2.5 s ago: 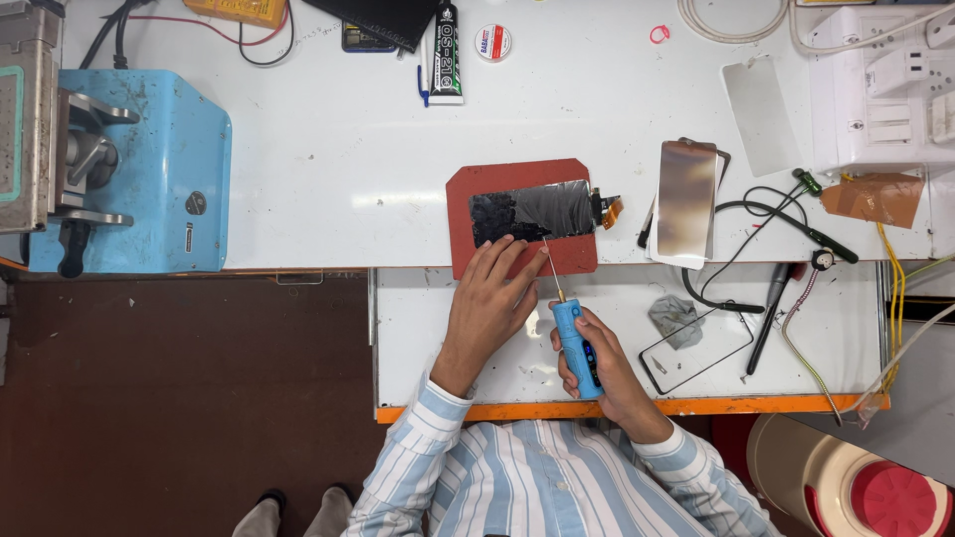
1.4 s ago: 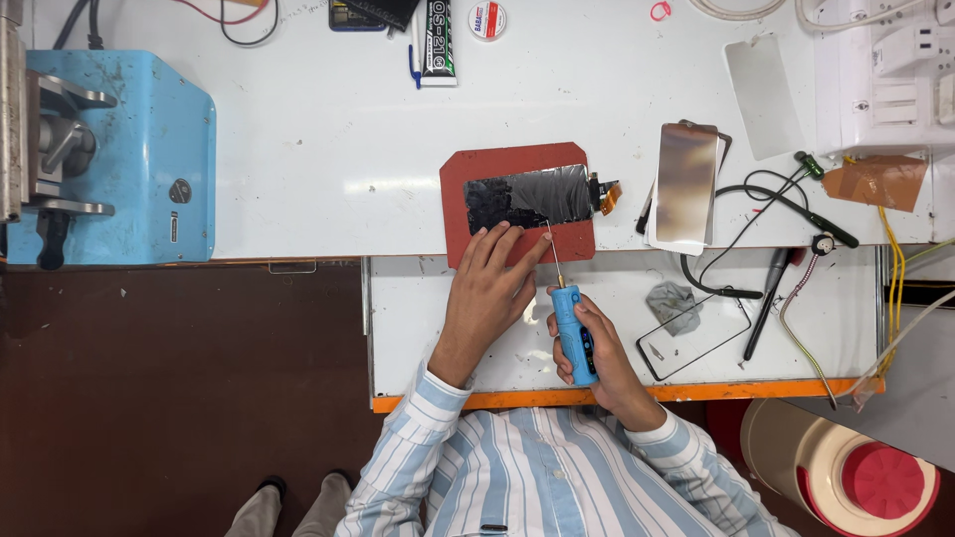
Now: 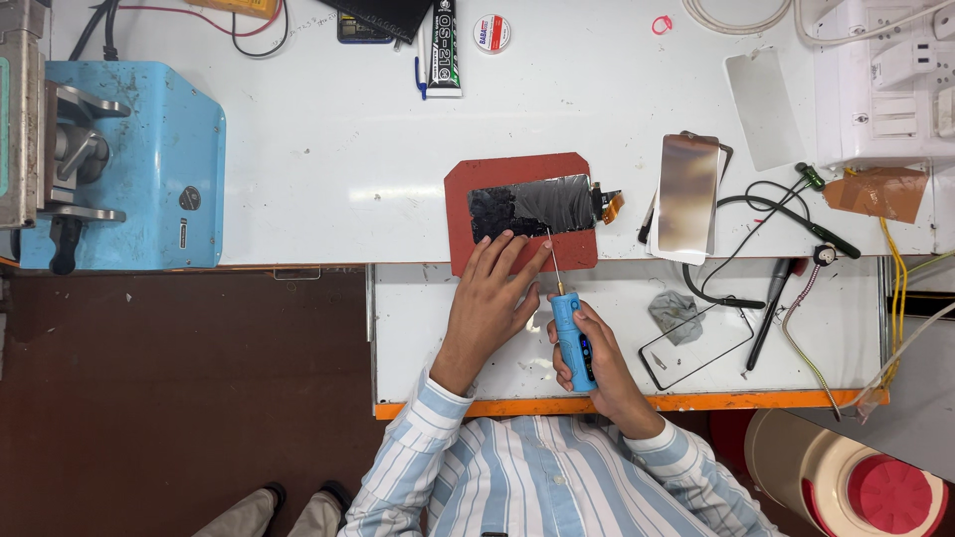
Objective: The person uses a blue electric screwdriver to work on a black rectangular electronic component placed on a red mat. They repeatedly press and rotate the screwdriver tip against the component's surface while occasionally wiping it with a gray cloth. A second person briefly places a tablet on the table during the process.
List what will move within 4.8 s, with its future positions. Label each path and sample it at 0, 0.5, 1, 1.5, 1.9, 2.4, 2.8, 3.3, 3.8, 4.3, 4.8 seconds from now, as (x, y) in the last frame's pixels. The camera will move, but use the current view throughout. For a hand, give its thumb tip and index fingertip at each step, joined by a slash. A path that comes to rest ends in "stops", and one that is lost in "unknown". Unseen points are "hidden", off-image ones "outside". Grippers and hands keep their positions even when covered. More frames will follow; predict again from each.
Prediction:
blue electric screwdriver: (573, 342) (578, 337) (574, 340) (616, 283) (607, 262) (606, 261) (606, 262) (607, 260) (634, 253) (659, 261) (608, 299)
gray cloth: (676, 318) (676, 318) (676, 318) (676, 318) (676, 318) (676, 318) (676, 318) (676, 318) (635, 322) (594, 327) (557, 308)
left hand: (536, 285)/(549, 246) (534, 288)/(543, 248) (536, 285)/(544, 247) (559, 277)/(535, 220) (545, 274)/(546, 242) (566, 293)/(558, 239) (562, 287)/(547, 233) (577, 313)/(570, 280) (652, 324)/(657, 313) (592, 328)/(590, 316) (549, 288)/(551, 271)
right hand: (579, 312)/(548, 300) (581, 307)/(549, 301) (577, 312)/(546, 299) (619, 268)/(606, 238) (604, 242)/(595, 218) (608, 241)/(596, 220) (608, 240)/(594, 218) (610, 238)/(596, 217) (637, 236)/(617, 210) (671, 240)/(632, 210) (574, 305)/(588, 255)

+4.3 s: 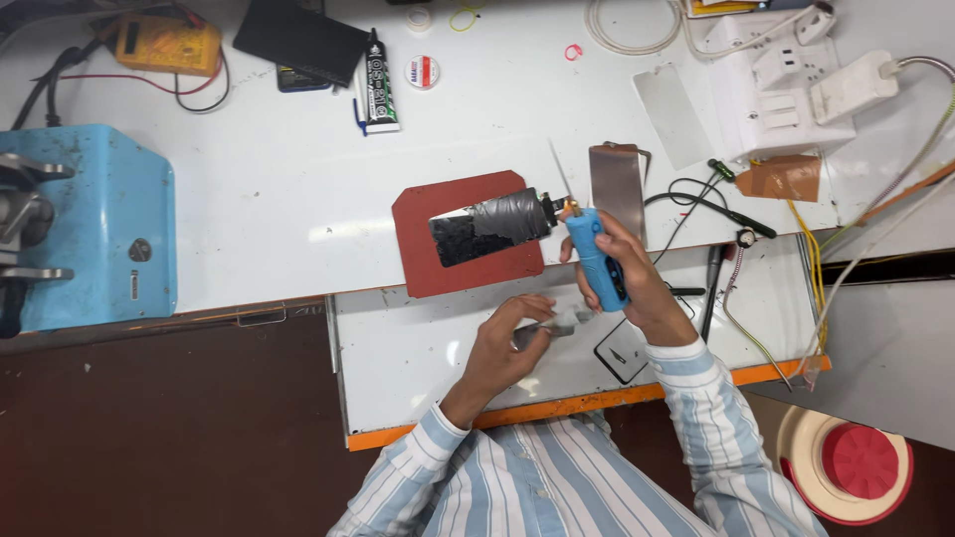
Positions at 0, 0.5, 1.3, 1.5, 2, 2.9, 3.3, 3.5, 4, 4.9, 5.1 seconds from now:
blue electric screwdriver: (595, 258) (556, 299) (569, 310) (563, 313) (552, 321) (533, 320) (519, 327) (523, 320) (533, 330) (526, 330) (525, 330)
gray cloth: (546, 327) (510, 313) (506, 316) (518, 317) (492, 351) (493, 354) (471, 322) (475, 316) (421, 277) (464, 261) (464, 260)
left hand: (547, 330)/(544, 318) (502, 296)/(503, 281) (479, 313)/(467, 296) (502, 323)/(493, 310) (490, 341)/(493, 344) (498, 353)/(488, 366) (469, 320)/(491, 311) (479, 321)/(499, 311) (435, 289)/(440, 275) (483, 276)/(464, 265) (496, 269)/(465, 263)
right hand: (601, 237)/(566, 215) (526, 309)/(534, 261) (547, 318)/(542, 271) (542, 324)/(537, 273) (523, 335)/(526, 287) (509, 331)/(512, 290) (492, 347)/(503, 300) (495, 333)/(516, 292) (518, 320)/(511, 293) (522, 302)/(506, 311) (521, 303)/(507, 313)

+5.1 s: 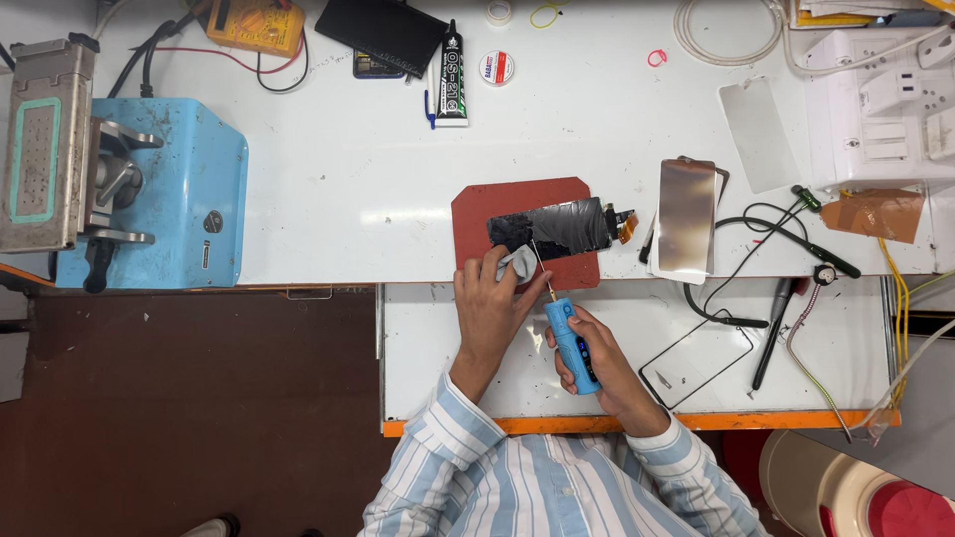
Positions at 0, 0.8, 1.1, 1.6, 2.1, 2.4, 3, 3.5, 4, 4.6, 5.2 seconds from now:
blue electric screwdriver: (571, 345) (568, 344) (561, 343) (566, 340) (558, 344) (550, 344) (539, 346) (539, 346) (587, 339) (581, 346) (569, 361)
gray cloth: (518, 265) (518, 263) (517, 265) (517, 265) (517, 264) (518, 264) (518, 262) (517, 262) (465, 225) (419, 220) (422, 222)
left hand: (548, 278)/(517, 268) (542, 278)/(519, 268) (536, 277)/(518, 267) (540, 276)/(520, 269) (536, 275)/(518, 267) (537, 276)/(519, 267) (535, 279)/(520, 269) (536, 277)/(520, 267) (477, 240)/(474, 237) (452, 233)/(429, 265) (527, 283)/(533, 278)
right hand: (571, 317)/(554, 324) (569, 318)/(553, 326) (562, 318)/(546, 324) (570, 315)/(547, 313) (560, 320)/(539, 316) (556, 319)/(535, 323) (551, 321)/(529, 327) (549, 322)/(528, 323) (598, 318)/(573, 294) (588, 329)/(561, 303) (573, 353)/(544, 325)

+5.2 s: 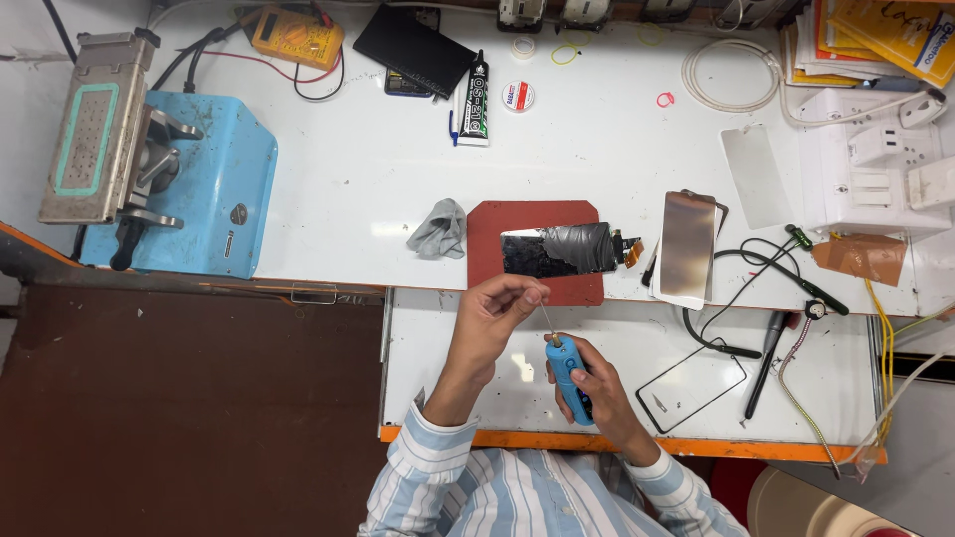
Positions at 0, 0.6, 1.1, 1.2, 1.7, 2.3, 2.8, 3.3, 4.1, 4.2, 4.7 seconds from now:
blue electric screwdriver: (570, 376) (595, 382) (600, 376) (601, 375) (599, 348) (582, 326) stops
gray cloth: (437, 231) (437, 231) (437, 231) (452, 226) (458, 239) (462, 242) stops
left hand: (536, 295)/(541, 292) (360, 254)/(374, 266) (475, 217)/(455, 219) (477, 212)/(467, 221) (513, 259)/(525, 244) (532, 274)/(528, 255) (549, 273)/(531, 254) (549, 275)/(530, 254) (556, 275)/(532, 254) stops
right hand: (574, 367)/(547, 340) (593, 372)/(577, 346) (599, 365)/(581, 339) (600, 365)/(584, 339) (591, 335)/(587, 314) (570, 324)/(588, 311) (570, 325)/(585, 313) (570, 322)/(585, 309) (569, 323)/(582, 317) stops

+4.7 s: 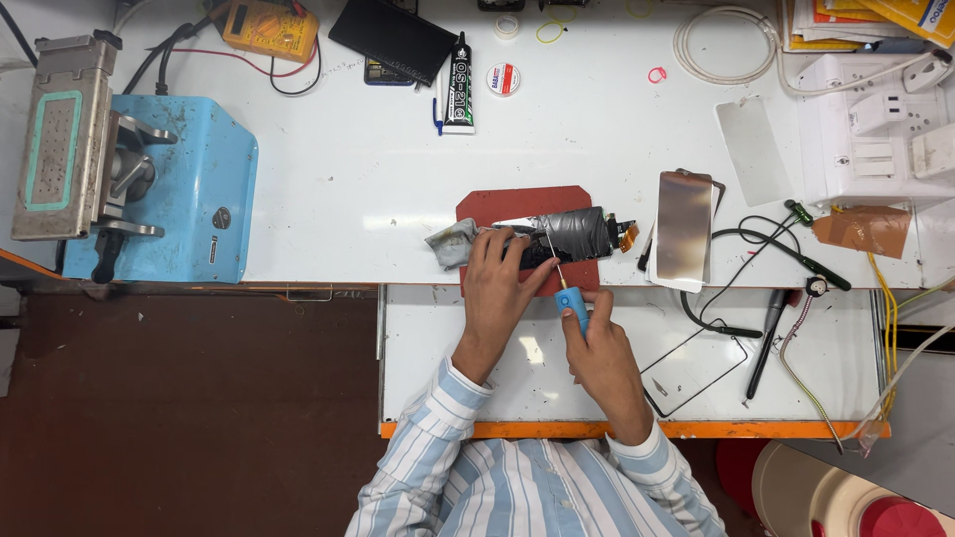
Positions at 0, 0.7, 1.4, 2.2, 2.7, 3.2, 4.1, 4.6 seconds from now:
blue electric screwdriver: (573, 313) (573, 328) (577, 340) (565, 345) (559, 345) (558, 344) (549, 345) (546, 344)
right hand: (567, 311)/(581, 306) (564, 321)/(576, 311) (571, 319)/(577, 313) (566, 322)/(565, 317) (564, 321)/(559, 317) (563, 319)/(558, 316) (558, 320)/(550, 317) (556, 319)/(547, 316)

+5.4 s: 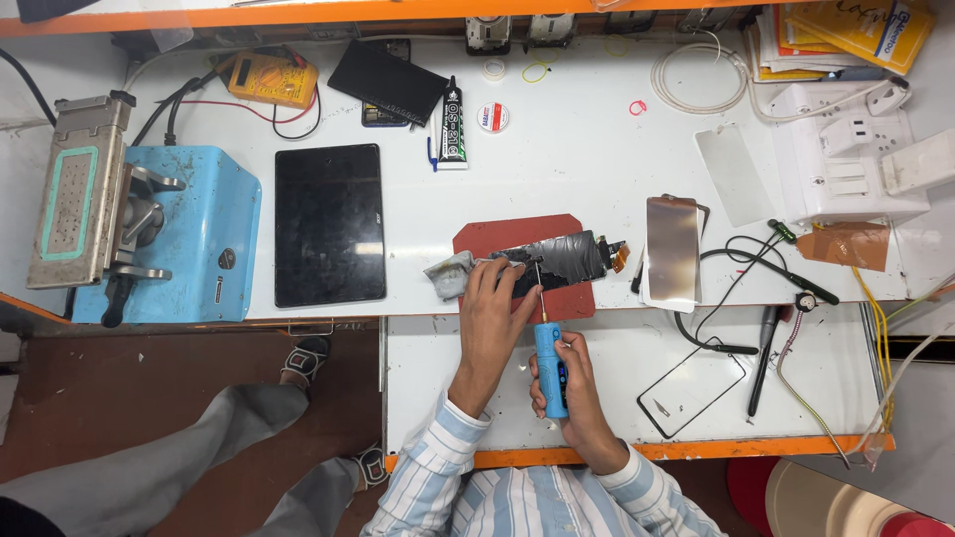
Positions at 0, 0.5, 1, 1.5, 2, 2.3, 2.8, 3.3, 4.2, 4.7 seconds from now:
blue electric screwdriver: (551, 368) (549, 373) (599, 358) (599, 344) (594, 380) (595, 388) (609, 360) (609, 337) stops
gray cloth: (448, 276) (446, 276) (452, 276) (460, 282) stops
left hand: (538, 290)/(518, 270) (528, 287)/(519, 275) (510, 279)/(508, 269) (542, 308)/(540, 286) (549, 316)/(549, 315) (542, 314)/(542, 313) (402, 243)/(392, 226) (537, 316)/(549, 290) (542, 319)/(555, 293) (547, 319)/(557, 286)
right hand: (559, 343)/(547, 342) (564, 347)/(547, 343) (600, 340)/(586, 325) (589, 348)/(597, 326) (589, 385)/(581, 357) (594, 390)/(577, 361) (601, 359)/(602, 339) (597, 341)/(603, 314) (599, 340)/(603, 318) (596, 340)/(598, 323)

